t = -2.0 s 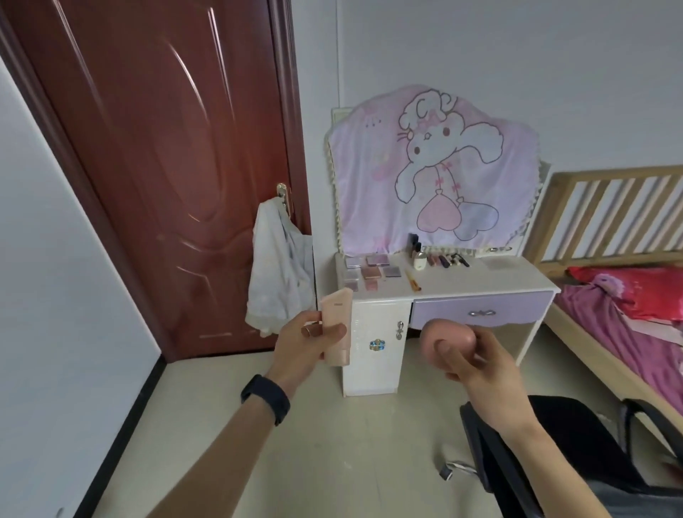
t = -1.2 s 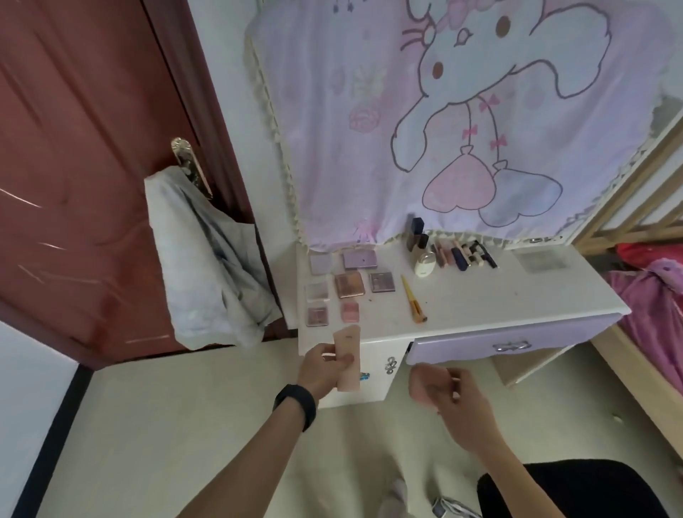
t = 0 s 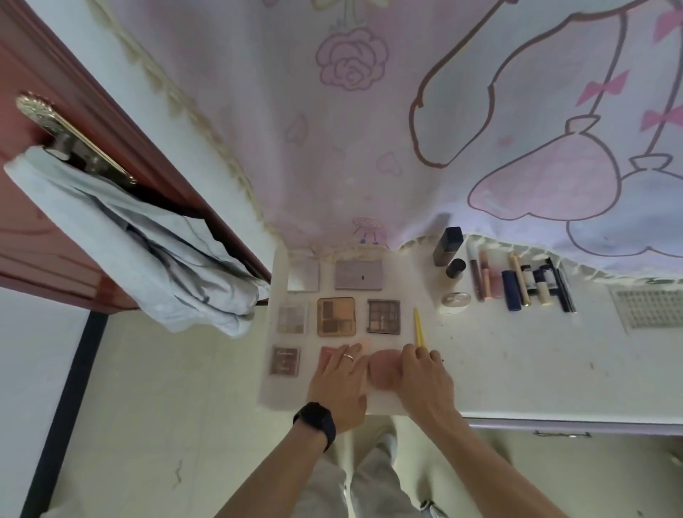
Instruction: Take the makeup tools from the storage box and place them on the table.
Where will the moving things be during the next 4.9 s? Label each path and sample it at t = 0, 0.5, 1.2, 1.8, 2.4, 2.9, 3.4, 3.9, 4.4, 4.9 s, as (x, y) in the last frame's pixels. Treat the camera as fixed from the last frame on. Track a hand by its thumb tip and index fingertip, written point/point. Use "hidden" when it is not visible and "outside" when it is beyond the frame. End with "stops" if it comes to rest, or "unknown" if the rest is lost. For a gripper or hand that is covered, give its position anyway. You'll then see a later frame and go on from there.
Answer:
peach cosmetic tube: (357, 368) (359, 374) (366, 351) (477, 332) (460, 326) (460, 330) (466, 333) hidden hidden hidden
left hand: (364, 390)/(366, 352) (351, 398)/(361, 353) (359, 376)/(365, 353) (396, 360)/(389, 313) (391, 362)/(383, 317) (391, 360)/(384, 317) (355, 350)/(352, 317) outside unknown
right hand: (406, 365)/(407, 358) (390, 389)/(394, 352) (372, 349)/(367, 357) (461, 345)/(471, 329) (457, 338)/(455, 320) (467, 350)/(476, 327) (407, 358)/(402, 344) outside unknown

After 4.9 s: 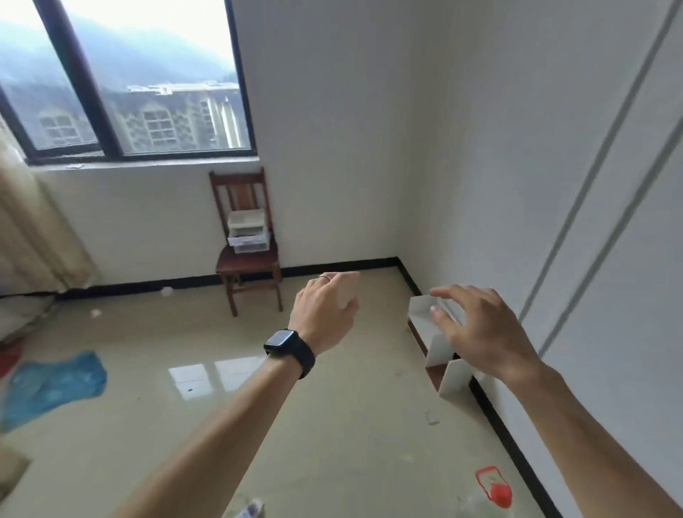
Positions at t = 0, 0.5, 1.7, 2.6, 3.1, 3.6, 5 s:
black makeup pencil: hidden hidden hidden (243, 241) (243, 241) (243, 241) (227, 241)
left hand: (354, 298)/(356, 273) (224, 217)/(223, 203) (221, 194)/(220, 191) (227, 239)/(233, 236) (225, 243)/(231, 239) (237, 233)/(237, 232) (224, 235)/(227, 237)
right hand: (434, 308)/(429, 292) (282, 215)/(280, 209) (248, 183)/(247, 183) (250, 230)/(249, 232) (249, 236)/(250, 240) (247, 231)/(246, 236) (250, 234)/(256, 234)

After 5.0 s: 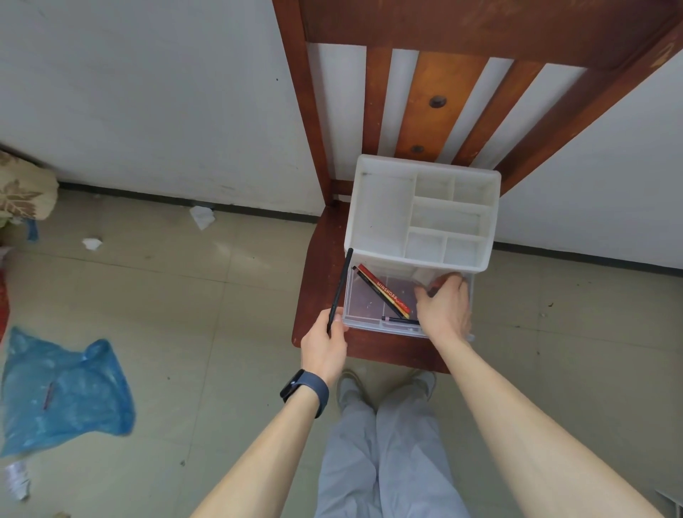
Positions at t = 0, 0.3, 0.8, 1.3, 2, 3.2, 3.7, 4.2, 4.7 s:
black makeup pencil: (340, 289) (341, 288) (342, 287) (342, 277) outside hidden hidden hidden hidden
red makeup pencil: (384, 289) (384, 289) (380, 283) (425, 301) outside hidden hidden hidden hidden
small clear plastic case: (427, 279) (421, 282) (433, 299) (452, 326) hidden hidden hidden hidden hidden
left hand: (335, 314)/(346, 313) (335, 315)/(345, 316) (336, 312)/(345, 313) (341, 301)/(349, 311) outside unknown
right hand: (419, 286)/(441, 285) (407, 282)/(431, 280) (386, 300)/(399, 288) (419, 321)/(421, 325) outside unknown

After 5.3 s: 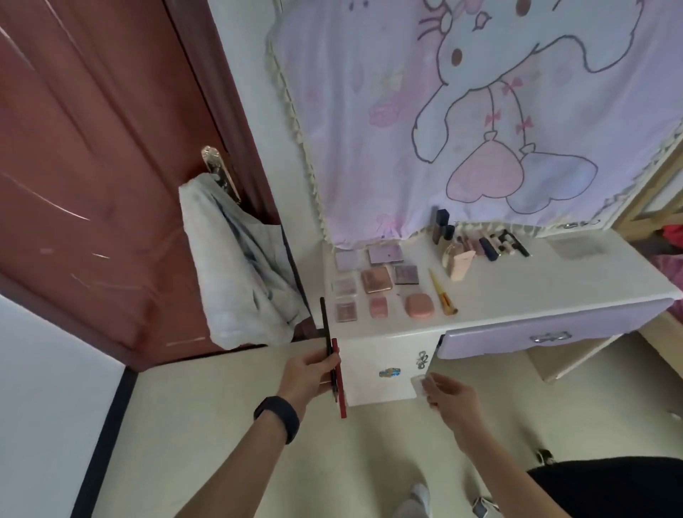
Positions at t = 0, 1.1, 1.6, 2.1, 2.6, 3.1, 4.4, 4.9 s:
black makeup pencil: (328, 343) (366, 237) (463, 220) (524, 219) (502, 219) (503, 219) (514, 195) (508, 187)
red makeup pencil: (339, 378) (371, 259) (466, 242) (529, 227) (507, 225) (532, 224) (544, 207) (542, 183)
small clear plastic case: (423, 386) (398, 316) stops
left hand: (338, 358)/(340, 353) (373, 268)/(374, 268) (466, 251)/(467, 249) (517, 241)/(519, 242) (492, 245)/(487, 239) (496, 256)/(492, 240) (509, 229)/(508, 226) (364, 224)/(360, 215)
right hand: (423, 385)/(423, 380) (405, 295)/(404, 306) (466, 274)/(460, 272) (527, 258)/(523, 258) (507, 250)/(503, 255) (534, 242)/(529, 247) (536, 234)/(525, 233) (401, 198)/(390, 199)

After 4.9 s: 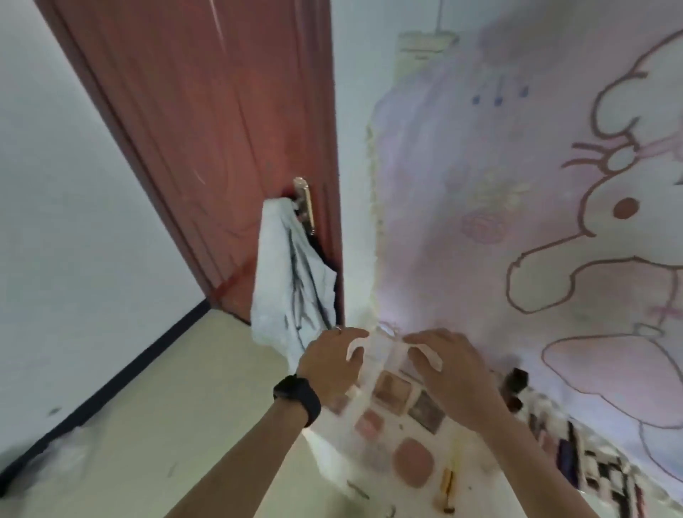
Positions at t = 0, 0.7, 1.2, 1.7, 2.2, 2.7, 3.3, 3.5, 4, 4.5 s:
left hand: (360, 345)/(368, 330) outside unknown
right hand: (412, 349)/(400, 340) outside unknown

